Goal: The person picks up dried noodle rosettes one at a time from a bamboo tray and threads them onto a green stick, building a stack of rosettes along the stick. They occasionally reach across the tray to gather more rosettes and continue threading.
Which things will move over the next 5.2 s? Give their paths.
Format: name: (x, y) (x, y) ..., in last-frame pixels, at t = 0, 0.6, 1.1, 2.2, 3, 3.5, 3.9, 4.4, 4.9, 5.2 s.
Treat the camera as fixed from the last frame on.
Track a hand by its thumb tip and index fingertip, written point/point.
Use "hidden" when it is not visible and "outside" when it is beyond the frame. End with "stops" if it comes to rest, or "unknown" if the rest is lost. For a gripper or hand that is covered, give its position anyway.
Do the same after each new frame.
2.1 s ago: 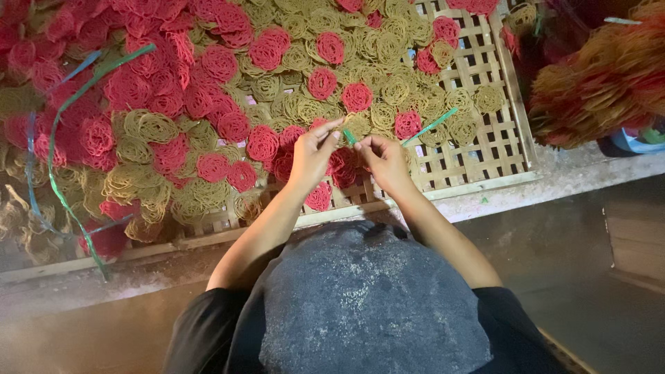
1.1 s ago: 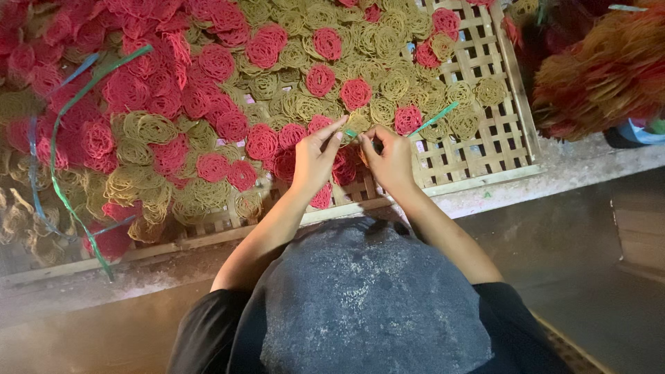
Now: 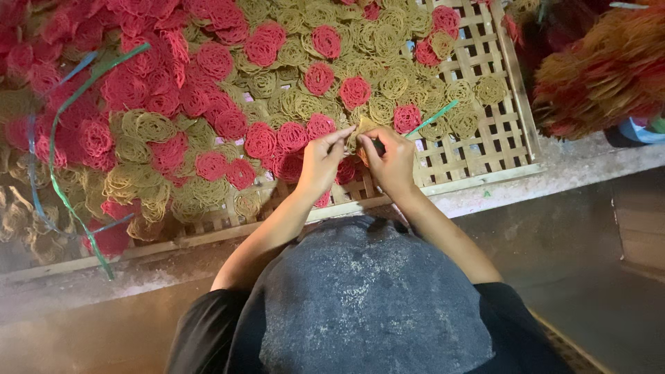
green stick with stack of rosettes: (366, 152) (373, 150) (381, 151) (370, 149) (372, 149) (364, 149) (362, 147) (362, 150) stops
tan noodle rosette: hidden hidden hidden hidden hidden (339, 110) (344, 114) (348, 115) (359, 126) (368, 138)
left hand: (341, 144)/(351, 132) (353, 135)/(357, 128) (366, 107)/(390, 89) (360, 129)/(366, 114) (284, 69)/(303, 38) (325, 104)/(333, 96) (333, 120)/(340, 111) (333, 126)/(339, 119) (345, 135)/(350, 129) (357, 137)/(363, 128)
right hand: (362, 136)/(367, 136) (389, 150)/(385, 141) (403, 134)/(395, 136) (373, 132)/(370, 141) (388, 135)/(378, 143) (363, 134)/(362, 141) (360, 132)/(362, 142) (360, 136)/(364, 147) (363, 134)/(363, 143) (373, 144)/(369, 140)

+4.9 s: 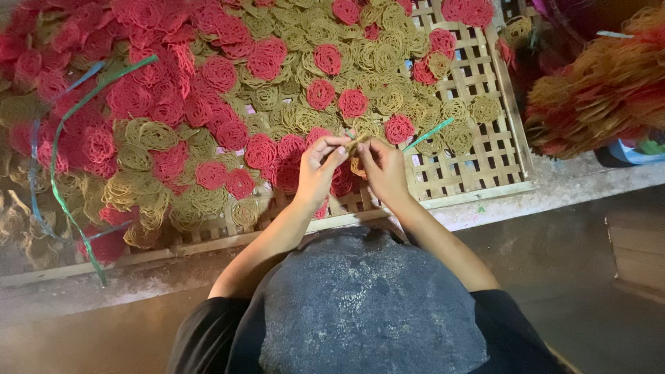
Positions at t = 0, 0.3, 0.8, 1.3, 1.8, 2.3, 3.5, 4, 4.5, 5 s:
tan noodle rosette: (357, 139) (366, 151) hidden hidden hidden hidden hidden hidden hidden hidden
tan noodle rosette: hidden hidden hidden (317, 106) (342, 129) (356, 136) hidden hidden hidden hidden
tan noodle rosette: hidden hidden hidden hidden hidden hidden (317, 108) (340, 130) (349, 137) (360, 149)
left hand: (343, 148)/(349, 142) (354, 150)/(361, 141) (309, 89)/(310, 50) (300, 96)/(307, 99) (327, 130)/(331, 127) (346, 145)/(349, 136) (302, 106)/(305, 92) (326, 133)/(331, 122) (338, 141)/(340, 131) (354, 144)/(356, 136)
right hand: (361, 147)/(360, 156) (371, 157)/(366, 153) (382, 149)/(374, 158) (358, 148)/(357, 156) (354, 152)/(355, 163) (353, 150)/(350, 156) (356, 153)/(354, 155) (356, 147)/(356, 154) (353, 146)/(360, 149) (365, 154)/(368, 153)

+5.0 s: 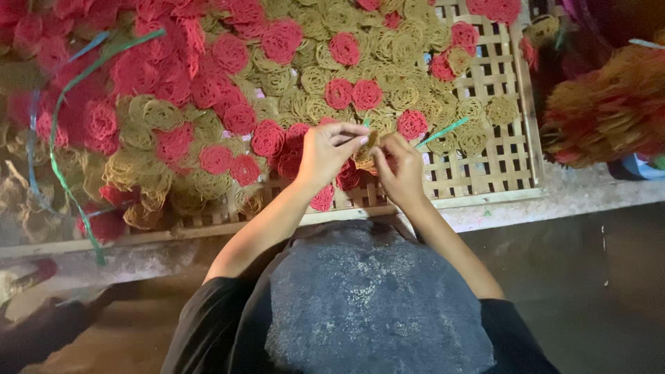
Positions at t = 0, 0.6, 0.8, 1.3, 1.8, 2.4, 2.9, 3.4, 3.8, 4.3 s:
tan noodle rosette: hidden hidden hidden hidden (336, 91) (347, 113) (359, 130) (366, 148) hidden hidden
left hand: (364, 138)/(367, 130) (338, 139)/(338, 116) (304, 150)/(295, 122) (312, 103)/(305, 89) (329, 101)/(327, 80) (337, 125)/(337, 109) (345, 147)/(356, 128) (360, 137)/(368, 128) (323, 144)/(323, 117) (320, 122)/(326, 107)
right hand: (374, 149)/(377, 148) (392, 149)/(386, 152) (386, 147)/(381, 151) (370, 149)/(366, 147) (359, 144)/(358, 147) (364, 135)/(359, 142) (361, 133)/(359, 143) (371, 144)/(370, 128) (369, 145)/(366, 144) (354, 146)/(352, 150)

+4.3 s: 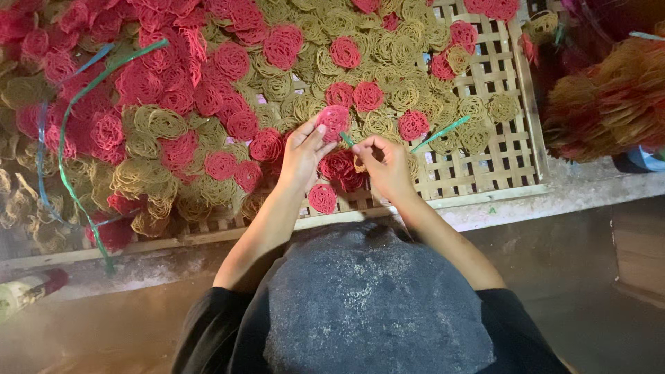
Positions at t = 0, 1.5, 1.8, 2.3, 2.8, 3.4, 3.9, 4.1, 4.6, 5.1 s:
green stick with stack of rosettes: (359, 159) (360, 158) (360, 158) (367, 162) (380, 167) (365, 158) (357, 168) (363, 161) (367, 154) (358, 162)
red noodle rosette: (334, 123) (349, 126) (351, 132) (360, 153) (367, 166) (291, 110) (293, 105) stops
red noodle rosette: (339, 96) (339, 96) (339, 96) (339, 96) (339, 96) (339, 96) (339, 96) (339, 96) (334, 99) (352, 133)
left hand: (322, 125)/(328, 110) (343, 138)/(348, 120) (337, 146)/(347, 126) (348, 155)/(361, 144) (357, 161)/(365, 153) (306, 127)/(291, 96) (346, 158)/(347, 155) (329, 123)/(329, 122) (345, 95)/(344, 81) (342, 139)/(354, 118)
right hand: (357, 148)/(354, 152) (355, 136)/(358, 137) (354, 138)/(358, 140) (364, 154)/(368, 142) (378, 167)/(382, 162) (374, 156)/(378, 142) (360, 163)/(360, 159) (367, 148)/(370, 148) (374, 136)/(375, 137) (358, 146)/(361, 141)

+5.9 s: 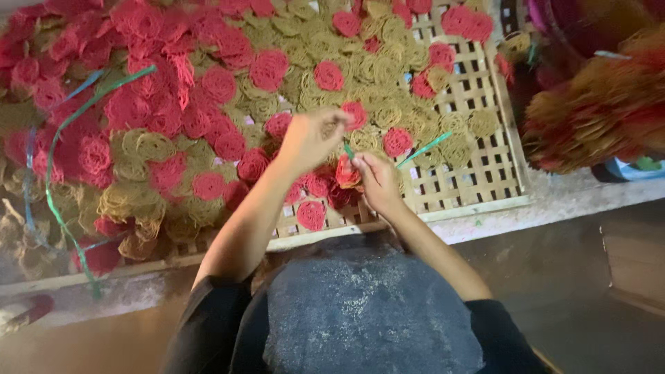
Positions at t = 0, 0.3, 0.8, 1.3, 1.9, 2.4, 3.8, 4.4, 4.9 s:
red noodle rosette: (328, 76) (328, 76) (329, 90) (330, 130) (344, 148) (354, 163) hidden hidden hidden
red noodle rosette: (197, 123) (197, 123) (197, 123) (197, 123) (197, 123) (197, 123) (317, 148) (316, 148) (322, 151)
left hand: (341, 124)/(350, 112) (334, 74)/(344, 47) (322, 90)/(337, 73) (335, 139)/(344, 126) (330, 164)/(344, 143) (348, 155)/(363, 145) (305, 153)/(309, 144) stops
right hand: (355, 159)/(350, 164) (360, 158)/(353, 166) (349, 154)/(342, 160) (344, 154)/(341, 160) (347, 155)/(342, 160) (358, 164)/(359, 144) (339, 163)/(342, 163) stops

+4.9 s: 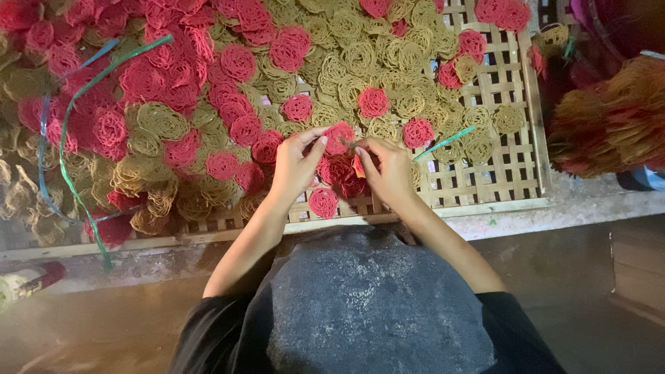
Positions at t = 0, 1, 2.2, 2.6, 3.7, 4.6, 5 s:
red noodle rosette: (339, 138) (343, 142) (345, 146) (344, 144) (344, 145) (352, 149) (369, 157)
left hand: (324, 141)/(328, 130) (331, 144)/(337, 134) (334, 146)/(339, 138) (331, 145)/(337, 137) (332, 146)/(335, 137) (339, 152)/(344, 142) (351, 146)/(354, 140)
right hand: (358, 149)/(359, 149) (355, 149)/(360, 148) (352, 152)/(360, 152) (355, 154)/(360, 153) (357, 152)/(362, 150) (356, 153)/(362, 151) (362, 164)/(366, 138)

